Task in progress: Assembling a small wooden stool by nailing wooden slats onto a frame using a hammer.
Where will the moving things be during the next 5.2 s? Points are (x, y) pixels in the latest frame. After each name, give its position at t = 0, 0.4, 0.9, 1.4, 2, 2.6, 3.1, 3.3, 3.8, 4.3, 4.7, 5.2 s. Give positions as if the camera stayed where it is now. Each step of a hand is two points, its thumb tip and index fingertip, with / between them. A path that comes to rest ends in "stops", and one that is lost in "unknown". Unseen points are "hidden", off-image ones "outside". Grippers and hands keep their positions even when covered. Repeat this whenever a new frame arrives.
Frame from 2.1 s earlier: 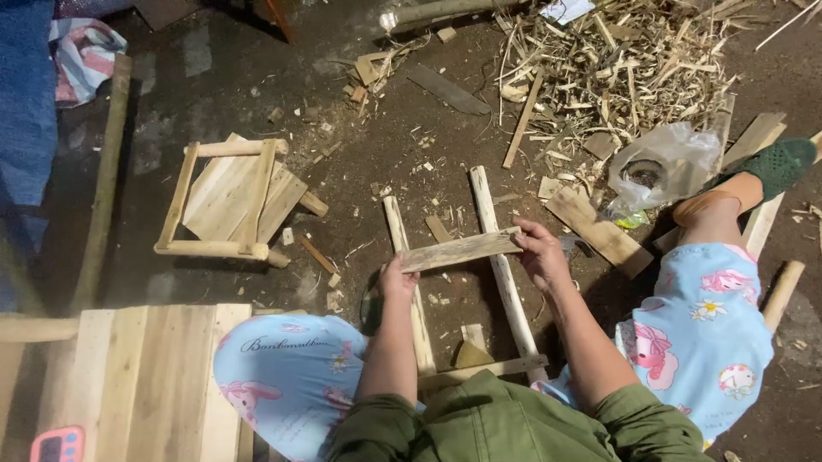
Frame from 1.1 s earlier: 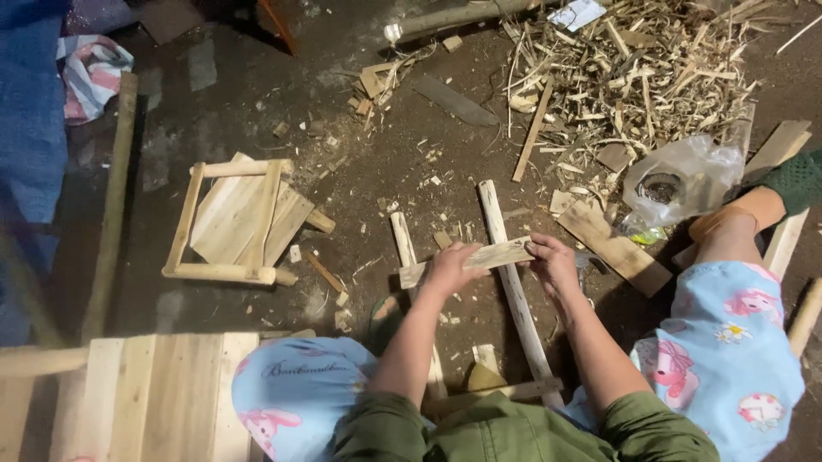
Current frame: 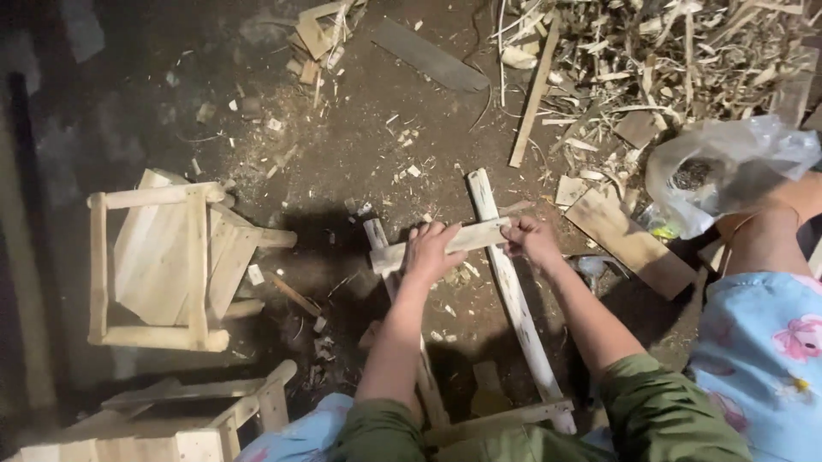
flat wooden slat: (442, 245) (445, 263) (436, 267) (441, 267) (435, 267) (435, 267) (440, 265) (441, 266) (436, 270) (444, 267) (446, 273) (446, 273)
left hand: (464, 255)/(458, 230) (469, 271)/(463, 247) (450, 272)/(447, 260) (460, 271)/(456, 251) (459, 273)/(450, 247) (457, 273)/(451, 246) (460, 271)/(457, 246) (463, 272)/(459, 249) (453, 278)/(451, 253) (474, 265)/(469, 244) (493, 283)/(492, 276) (489, 280)/(490, 272)
right hand: (501, 228)/(507, 229) (495, 253)/(497, 248) (645, 166)/(651, 155) (671, 177)/(675, 177) (654, 172)/(661, 169) (665, 164)/(674, 170) (661, 172)/(666, 167) (660, 168)/(667, 165) (661, 171)/(661, 172) (528, 253)/(526, 250) (501, 283)/(500, 285) (505, 287)/(505, 286)

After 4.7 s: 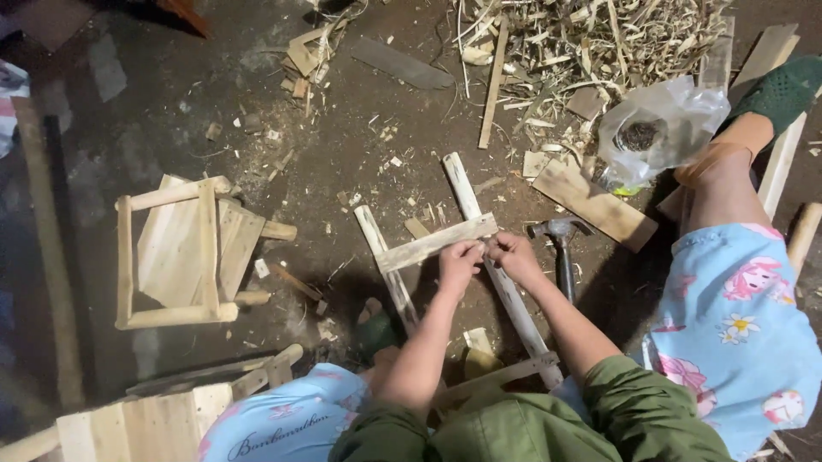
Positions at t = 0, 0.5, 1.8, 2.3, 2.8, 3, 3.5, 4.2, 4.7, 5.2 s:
flat wooden slat: (437, 243) (437, 243) (427, 240) (416, 246) (411, 246) (411, 247) (425, 253) (427, 250) stops
small metal nail: (485, 246) (485, 245) (479, 231) (448, 237) (449, 236) (449, 238) (498, 246) (494, 245) (488, 246) (486, 245)
left hand: (480, 249)/(479, 244) (477, 247)/(477, 241) (474, 238)/(460, 208) (450, 231)/(440, 215) (448, 232)/(437, 216) (450, 234)/(437, 218) (477, 254)/(467, 223) (486, 254)/(470, 219) (486, 250)/(483, 246) (484, 246)/(483, 242)
right hand: (489, 250)/(488, 252) (492, 253)/(492, 251) (487, 218)/(488, 217) (452, 230)/(451, 231) (458, 230)/(456, 231) (459, 231)/(458, 233) (508, 239)/(506, 240) (500, 238)/(500, 239) (492, 244)/(491, 246) (490, 246)/(488, 247)

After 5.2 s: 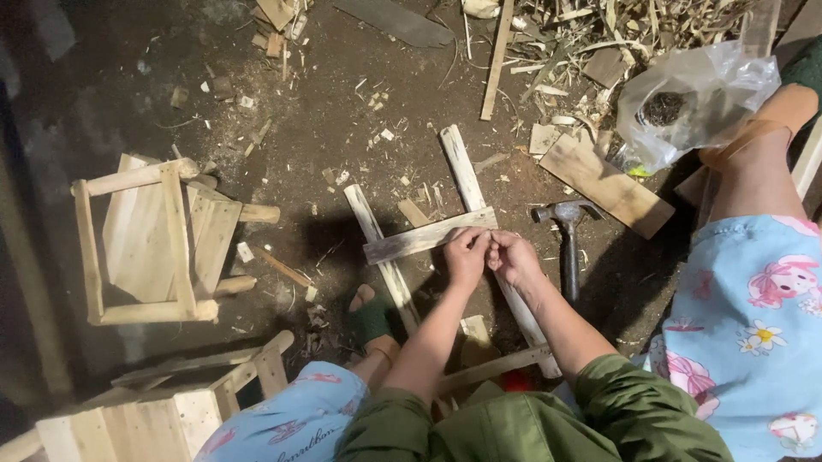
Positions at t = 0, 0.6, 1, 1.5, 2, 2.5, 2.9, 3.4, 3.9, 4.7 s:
claw hammer: (569, 258) (569, 258) (569, 258) (569, 258) (569, 258) (569, 258) (569, 258) (573, 257) (578, 251) (533, 246)
right hand: (493, 234)/(492, 236) (503, 234)/(501, 231) (501, 234)/(498, 231) (495, 228)/(496, 227) (502, 227)/(499, 224) (493, 225)/(495, 226) (490, 226)/(497, 225) (553, 263)/(575, 256) (560, 265)/(568, 254) (521, 258)/(532, 231)

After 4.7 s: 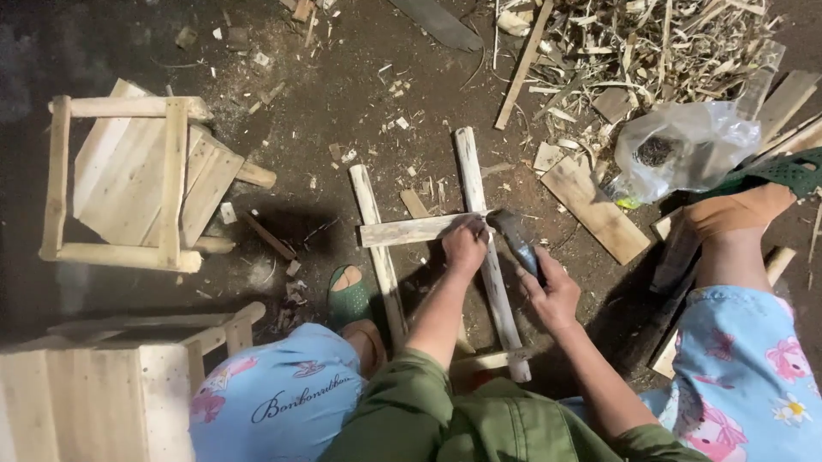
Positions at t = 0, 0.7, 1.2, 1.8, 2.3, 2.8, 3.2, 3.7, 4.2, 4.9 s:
claw hammer: (529, 266) (523, 262) (525, 262) (526, 261) (527, 264) (552, 267) (540, 268) (535, 270) stops
right hand: (519, 273)/(534, 251) (517, 275)/(531, 253) (518, 276)/(533, 254) (521, 276)/(534, 257) (519, 277)/(534, 256) (536, 272)/(552, 256) (527, 270)/(540, 254) (518, 272)/(532, 252) (523, 270)/(536, 255) (517, 272)/(528, 255)

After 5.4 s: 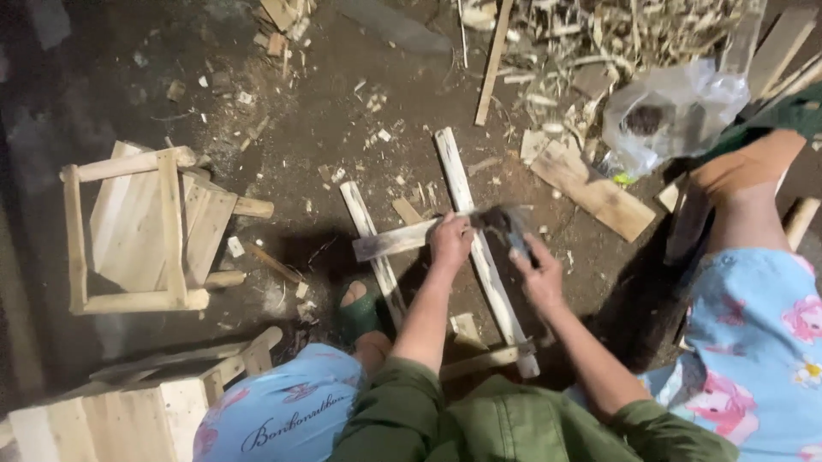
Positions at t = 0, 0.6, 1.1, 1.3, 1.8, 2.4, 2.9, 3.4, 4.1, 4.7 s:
claw hammer: (521, 250) (542, 257) (525, 273) (525, 271) (516, 253) (512, 254) (523, 258) (517, 253) (526, 256) (517, 255)
left hand: (473, 233)/(471, 232) (475, 235)/(474, 226) (469, 235)/(466, 222) (468, 234)/(465, 221) (467, 230)/(468, 216) (466, 234)/(461, 218) (463, 233)/(459, 218) (466, 234)/(460, 218) (470, 231)/(470, 225) (470, 226)/(469, 225)
right hand: (513, 253)/(524, 234) (537, 245)/(541, 235) (526, 238)/(520, 240) (527, 240)/(522, 241) (506, 262)/(518, 237) (500, 260)/(509, 239) (509, 260)/(518, 236) (507, 259)/(514, 238) (519, 251)/(522, 242) (507, 253)/(513, 241)

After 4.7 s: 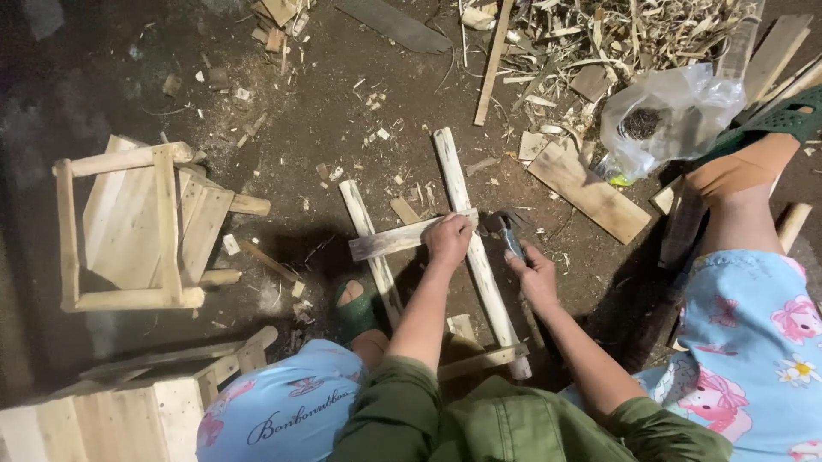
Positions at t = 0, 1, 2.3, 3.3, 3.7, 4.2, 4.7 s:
claw hammer: (518, 257) (509, 257) (527, 239) (558, 256) stops
square wooden frame: (126, 230) (126, 230) (126, 230) (135, 216) (143, 219) (331, 66) (310, 96)
left hand: (472, 228)/(470, 227) (464, 227)/(465, 227) (455, 232)/(451, 218) (193, 266)/(159, 271) (169, 261)/(159, 271) (299, 146)/(290, 141) (318, 163)/(302, 156)
right hand: (508, 256)/(514, 243) (499, 264)/(507, 241) (511, 228)/(520, 224) (498, 256)/(512, 247) (480, 286)/(493, 270) (485, 285)/(500, 261) (488, 283)/(505, 262)

